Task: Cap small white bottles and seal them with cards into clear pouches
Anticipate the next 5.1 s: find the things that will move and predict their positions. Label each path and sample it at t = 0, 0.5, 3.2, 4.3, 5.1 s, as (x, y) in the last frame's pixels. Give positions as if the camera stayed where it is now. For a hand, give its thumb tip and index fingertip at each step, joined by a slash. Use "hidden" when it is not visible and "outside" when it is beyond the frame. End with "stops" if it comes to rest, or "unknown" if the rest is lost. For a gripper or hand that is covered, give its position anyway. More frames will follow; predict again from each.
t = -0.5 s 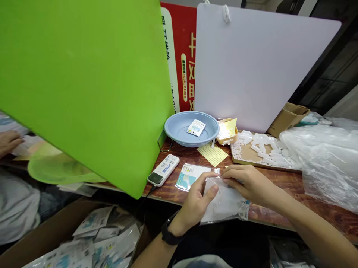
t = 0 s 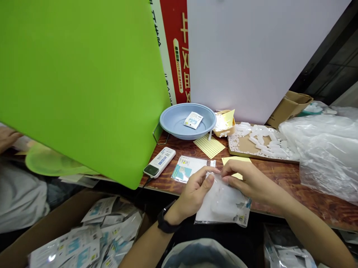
clear pouch with printed card: (224, 203) (226, 202) (182, 125) stops
pair of small white bottles: hidden hidden hidden (245, 168) (227, 152)
left hand: (215, 174)/(221, 174) (225, 174)/(229, 176) (176, 220)/(206, 198) (243, 163)/(256, 158) (230, 157)/(232, 147)
right hand: (224, 177)/(224, 180) (239, 178)/(239, 183) (261, 149)/(261, 143) (239, 147)/(234, 150) (250, 150)/(251, 149)

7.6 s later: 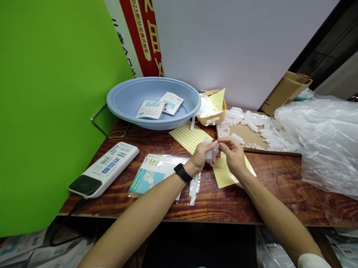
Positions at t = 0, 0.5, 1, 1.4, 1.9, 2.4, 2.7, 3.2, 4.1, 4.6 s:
pair of small white bottles: (211, 150) (210, 152) (209, 151) (208, 149) (212, 149) (215, 151) (211, 153) (202, 139) (201, 142) (201, 144)
left hand: (219, 141)/(220, 149) (217, 144)/(218, 149) (216, 144)/(217, 149) (214, 146)/(214, 150) (213, 151)/(210, 152) (214, 154)/(210, 151) (212, 153)/(207, 150) (210, 144)/(206, 140) stops
right hand: (218, 143)/(218, 143) (219, 142)/(218, 142) (216, 145)/(214, 144) (214, 147)/(211, 144) (228, 137)/(226, 137) (219, 146)/(219, 147) (214, 150)/(214, 152) (236, 133)/(232, 137) (212, 156)/(209, 156) (212, 156)/(209, 156)

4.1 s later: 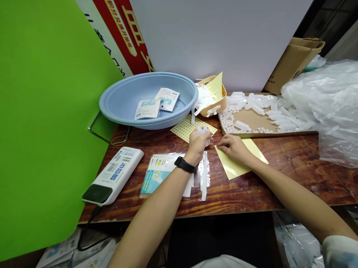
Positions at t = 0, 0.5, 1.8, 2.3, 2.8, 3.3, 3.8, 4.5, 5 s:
pair of small white bottles: (204, 134) (204, 136) (212, 141) (210, 143) (210, 141) (221, 139) (219, 139) (217, 140) (219, 143)
left hand: (211, 136)/(209, 132) (212, 137)/(209, 132) (208, 123)/(215, 134) (208, 126)/(212, 136) (212, 134)/(212, 132) (232, 140)/(223, 135) (229, 139)/(222, 137) (227, 138)/(223, 138) (228, 142)/(227, 139)
right hand: (218, 147)/(215, 148) (218, 147)/(214, 148) (216, 142)/(217, 146) (217, 140)/(213, 139) (209, 143)/(211, 144) (283, 108)/(281, 108) unknown

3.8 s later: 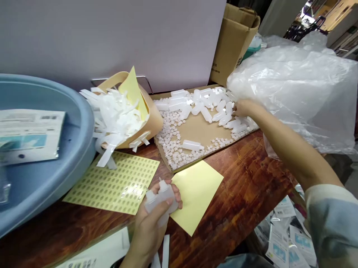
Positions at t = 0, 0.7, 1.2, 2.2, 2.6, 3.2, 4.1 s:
pair of small white bottles: (161, 201) (158, 203) (161, 211) (180, 214) (175, 217) (181, 212) (188, 215)
small white bottle caps: hidden hidden (218, 126) (186, 201) (190, 205) (187, 202) hidden
left hand: (176, 197)/(169, 184) (173, 198)/(170, 185) (174, 207)/(174, 192) (180, 212)/(179, 193) (180, 219)/(182, 200) (180, 213)/(182, 200) (184, 215)/(187, 194)

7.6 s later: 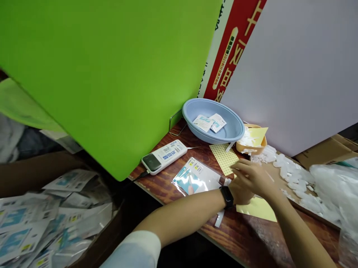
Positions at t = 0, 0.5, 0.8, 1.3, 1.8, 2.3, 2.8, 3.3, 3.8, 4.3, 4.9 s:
clear pouch with printed card: (197, 179) (197, 179) (197, 179) (197, 179) (197, 179) (197, 179) (197, 179) (185, 204) (205, 229) (226, 245) (256, 265)
pair of small white bottles: (257, 193) (257, 193) (256, 193) (256, 191) (240, 163) (260, 176) outside outside (244, 265) hidden hidden
small white bottle caps: (262, 195) (261, 195) (260, 196) (260, 194) (241, 156) (262, 170) outside (226, 253) hidden hidden hidden
long white adhesive liner strip: hidden hidden hidden hidden hidden hidden (229, 206) (234, 228) (240, 251) outside outside
left hand: (256, 192)/(259, 182) (251, 196)/(255, 186) (250, 193)/(257, 179) (248, 190)/(256, 178) (248, 168)/(249, 166) (273, 189)/(270, 180) outside/(312, 235) (188, 240)/(197, 234) outside outside outside
right hand: (234, 170)/(232, 172) (219, 154)/(214, 155) (260, 136)/(256, 136) (262, 140)/(256, 137) (265, 194)/(256, 188) (271, 195)/(260, 185) outside/(284, 234) outside/(240, 258) outside/(243, 252) outside outside

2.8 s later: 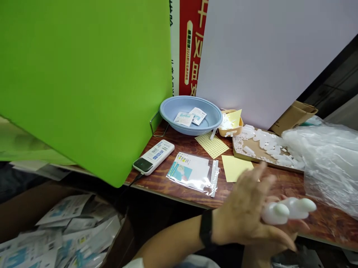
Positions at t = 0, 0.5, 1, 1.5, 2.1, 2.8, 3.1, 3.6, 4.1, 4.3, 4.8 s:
clear pouch with printed card: (192, 173) (181, 190) (200, 203) (217, 207) (240, 211) (268, 256) (255, 243) (251, 224) (250, 216) (244, 218) (241, 227)
pair of small white bottles: (285, 211) (231, 224) (231, 213) hidden hidden hidden hidden hidden hidden hidden hidden
small white bottle caps: (294, 208) (221, 213) hidden hidden hidden hidden hidden hidden hidden hidden hidden
long white adhesive liner strip: (215, 179) (222, 193) (230, 208) (238, 222) (261, 226) (268, 210) (258, 194) (213, 140) stops
left hand: (290, 239)/(268, 176) (188, 213)/(195, 207) (226, 241)/(234, 219) (234, 230)/(249, 219) (265, 236)/(269, 221) (277, 261)/(263, 197) (282, 214)/(268, 201) (269, 212)/(253, 204) (237, 217)/(235, 218) (229, 223)/(226, 225) (227, 230)/(222, 222)
right hand: (272, 202)/(256, 184) (238, 220)/(233, 214) (237, 213)/(230, 206) (263, 233)/(248, 210) outside/(250, 253) outside (294, 239)/(285, 219) (285, 229)/(275, 227) (271, 243)/(266, 244) (259, 247)/(256, 251) (250, 251)/(247, 254)

